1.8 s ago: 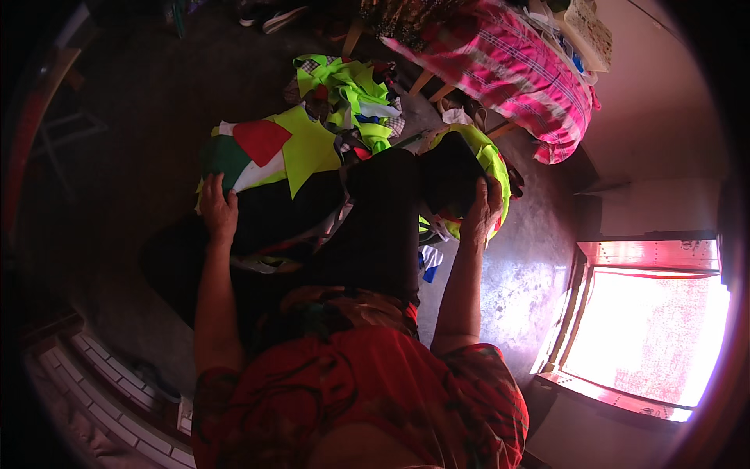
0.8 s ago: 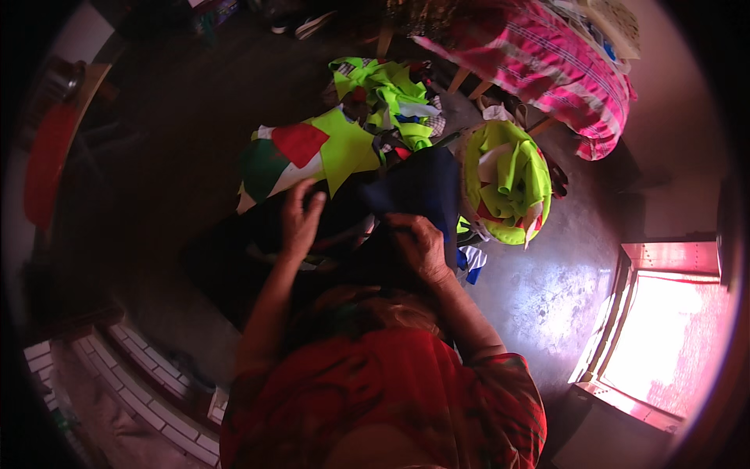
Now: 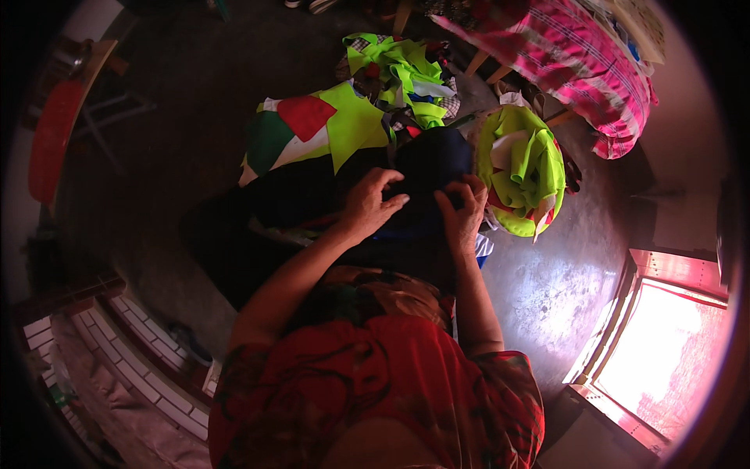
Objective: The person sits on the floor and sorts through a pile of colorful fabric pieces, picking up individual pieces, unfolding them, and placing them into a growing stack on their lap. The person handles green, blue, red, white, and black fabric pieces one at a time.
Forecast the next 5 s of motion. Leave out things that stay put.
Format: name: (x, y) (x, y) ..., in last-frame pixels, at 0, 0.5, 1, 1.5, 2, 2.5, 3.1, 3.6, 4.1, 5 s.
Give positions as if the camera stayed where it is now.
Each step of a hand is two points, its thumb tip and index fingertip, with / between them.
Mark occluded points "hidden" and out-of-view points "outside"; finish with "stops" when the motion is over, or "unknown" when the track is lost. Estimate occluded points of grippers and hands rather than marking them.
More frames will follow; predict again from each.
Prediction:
dark navy fabric piece: (429, 176) (431, 176) (401, 187) (380, 180) (318, 168) (327, 168) (325, 157) stops
small blue fabric piece: hidden hidden hidden (421, 175) (351, 151) (411, 117) (320, 177) (310, 188) (290, 197) (297, 190)
left hand: (405, 200)/(399, 176) (411, 192)/(402, 184) (335, 204)/(320, 204) (311, 203)/(301, 176) (253, 178)/(239, 167) (266, 185)/(262, 174) (278, 178)/(301, 183) (298, 191)/(295, 185) (272, 202)/(259, 191) (269, 191)/(259, 171)
right hand: (439, 196)/(452, 185) (447, 193)/(458, 189) (464, 167)/(473, 163) (458, 149)/(464, 145) (382, 140)/(385, 133) (418, 111)/(425, 110) (347, 151)/(341, 143) (406, 114)/(392, 117) (395, 120)/(387, 126) (448, 146)/(439, 145)

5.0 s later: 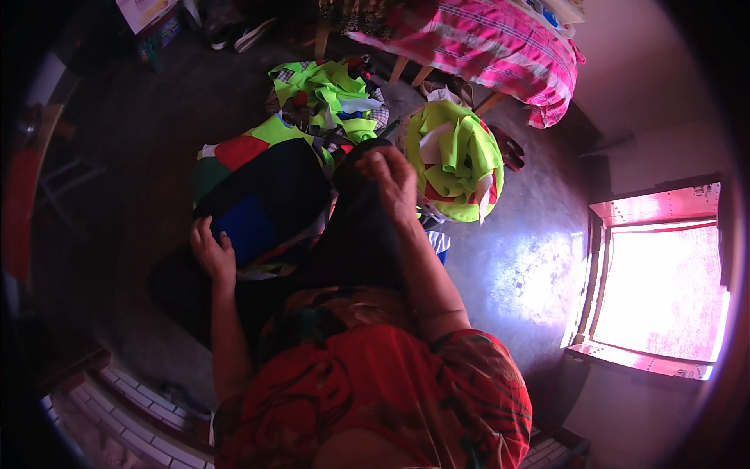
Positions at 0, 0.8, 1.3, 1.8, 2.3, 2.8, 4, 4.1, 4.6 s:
large L-shaped neon green fabric piece: hidden (472, 154) (472, 153) (472, 149) (494, 154) (547, 151) (325, 196) (321, 198) (304, 185)
white fabric piece: hidden hidden (471, 203) (472, 193) (503, 208) (543, 205) (366, 233) (362, 234) (333, 241)
left hand: (223, 234)/(209, 216) (243, 238)/(234, 220) (243, 237)/(235, 220) (244, 236)/(236, 219) (244, 237)/(235, 219) (246, 237)/(237, 219) (277, 208)/(243, 190) (293, 213)/(255, 191) (315, 212)/(294, 185)
right hand: (374, 154)/(366, 155) (493, 167)/(496, 177) (484, 165)/(483, 174) (484, 156)/(478, 149) (531, 149)/(531, 151) (583, 140)/(584, 136) (349, 168)/(326, 155) (343, 173)/(325, 159) (319, 207)/(308, 184)

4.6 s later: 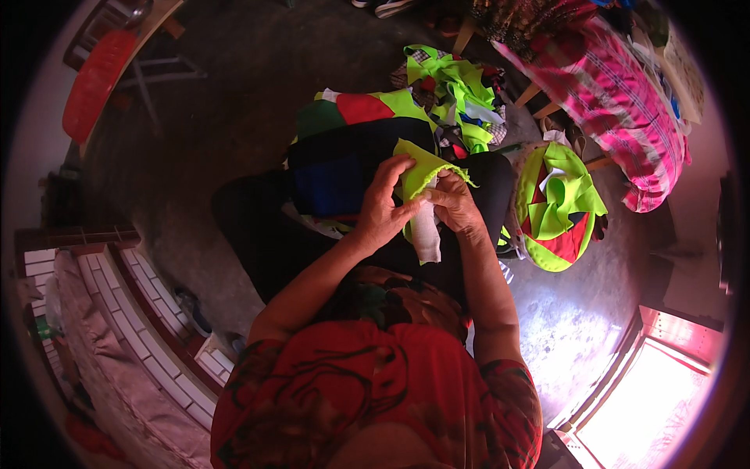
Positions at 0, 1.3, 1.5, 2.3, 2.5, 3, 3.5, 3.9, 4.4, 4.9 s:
large L-shaped neon green fabric piece: (424, 168) (339, 157) (330, 154) (343, 164) (343, 164) (343, 164) (352, 166) (354, 169) (356, 171) (361, 178)
smaller neon green fabric piece: hidden (407, 155) (411, 157) (445, 133) (456, 128) (471, 159) (500, 172) (496, 169) (493, 169) (490, 168)
white fabric piece: (425, 232) (493, 176) (492, 174) (486, 169) (483, 174) (466, 213) (471, 201) (467, 202) stops
left hand: (422, 198)/(414, 163) (371, 207)/(372, 189) (390, 187)/(388, 165) (436, 137)/(434, 132) (452, 146)/(451, 144) (430, 182)/(434, 159) (377, 209)/(380, 197) (392, 206)/(390, 201) (395, 209)/(391, 202) (318, 172)/(302, 164)
right hand: (426, 195)/(424, 168) (511, 182)/(508, 157) (511, 180)/(502, 158) (502, 172)/(504, 145) (499, 170)/(499, 145) (479, 169)/(482, 147) (513, 174)/(500, 157) (504, 172)/(499, 152) stops

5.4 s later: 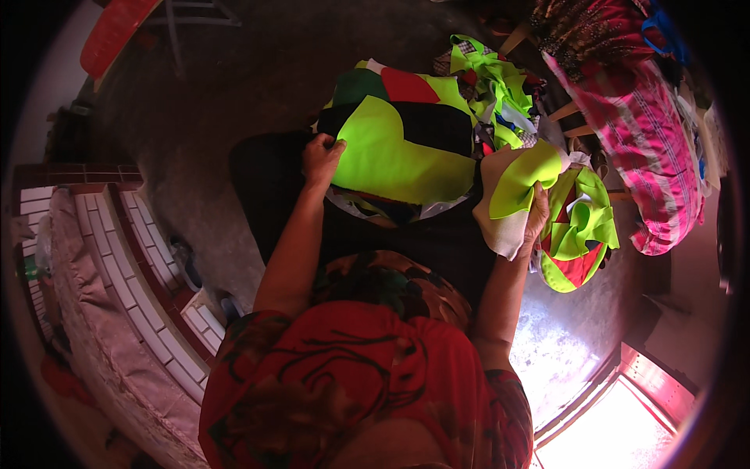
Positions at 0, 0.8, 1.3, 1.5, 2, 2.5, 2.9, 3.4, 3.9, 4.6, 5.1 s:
large L-shaped neon green fabric piece: (391, 158) (394, 163) (413, 166) stops
smaller neon green fabric piece: (525, 176) (523, 176) (505, 172) (500, 174) (476, 165) (440, 72) (473, 114) (460, 125) (454, 129) (449, 135) (459, 107)
white fabric piece: (495, 211) (495, 216) (493, 221) (491, 222) (480, 211) (502, 188) (511, 185) (509, 187) (509, 186) (509, 186) (486, 168)
left hand: (344, 143)/(335, 143) (385, 169)/(385, 143) (426, 183)/(420, 148) (470, 219)/(477, 179) (448, 164)/(453, 157) (439, 67)/(432, 67) (441, 128)/(451, 120) (428, 142)/(442, 135) (421, 108)/(434, 101) (430, 100)/(447, 85) (489, 161)/(484, 135)
right hand: (539, 185)/(536, 165) (535, 184)/(534, 161) (514, 175)/(519, 154) (503, 174)/(508, 153) (488, 190)/(490, 152) (514, 183)/(514, 156) (525, 186)/(523, 162) (525, 187)/(524, 163) (524, 185)/(523, 161) (520, 184)/(523, 160) (533, 172)/(497, 142)

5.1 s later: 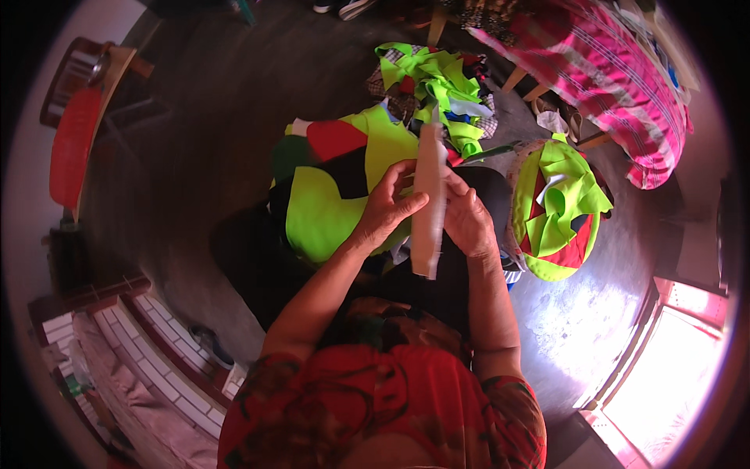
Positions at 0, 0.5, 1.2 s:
white fabric piece: (429, 202) (394, 198) (317, 162)
left hand: (427, 197)/(420, 164) (387, 193)/(390, 172) (287, 175)/(278, 154)
right hand: (478, 189)/(435, 166) (478, 176)/(445, 175) (456, 181)/(440, 175)

